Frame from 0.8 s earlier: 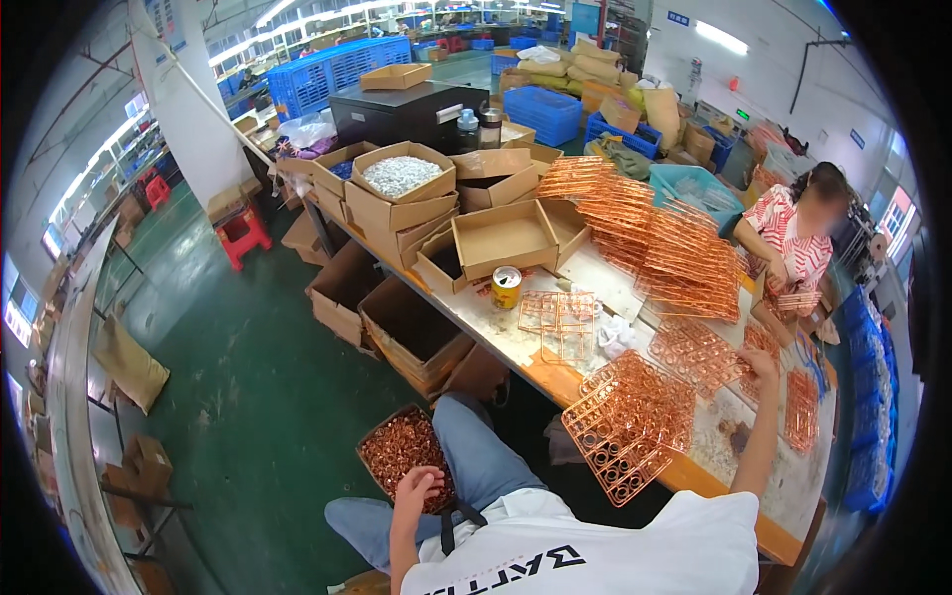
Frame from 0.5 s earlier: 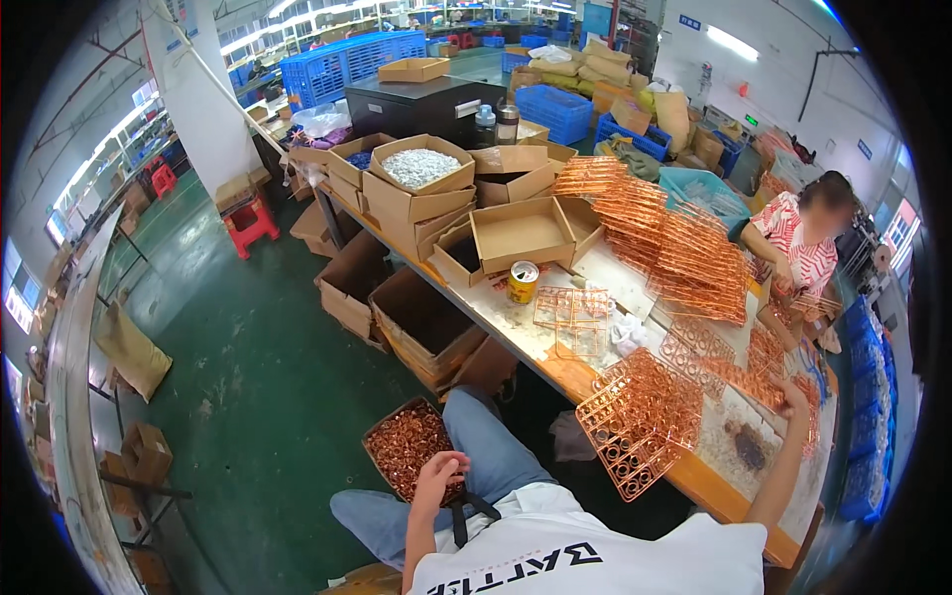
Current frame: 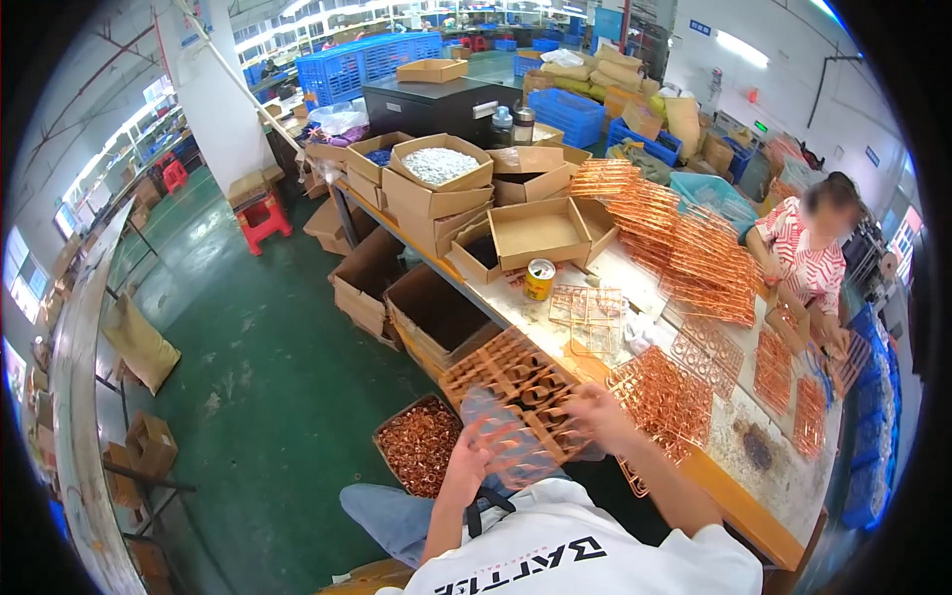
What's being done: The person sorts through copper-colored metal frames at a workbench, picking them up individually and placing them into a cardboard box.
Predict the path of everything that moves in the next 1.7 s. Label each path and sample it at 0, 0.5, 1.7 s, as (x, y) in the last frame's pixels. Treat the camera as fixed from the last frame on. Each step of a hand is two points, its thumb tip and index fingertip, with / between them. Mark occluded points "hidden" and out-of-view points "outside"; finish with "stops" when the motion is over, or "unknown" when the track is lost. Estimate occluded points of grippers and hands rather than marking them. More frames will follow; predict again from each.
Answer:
copper-colored grid frame with rings: (513, 405) (401, 438) (412, 438)
left hand: (486, 440)/(491, 421) (414, 477)/(392, 460) (433, 470)/(402, 453)
right hand: (570, 405)/(576, 401) (446, 457)/(439, 454) (445, 452)/(444, 456)

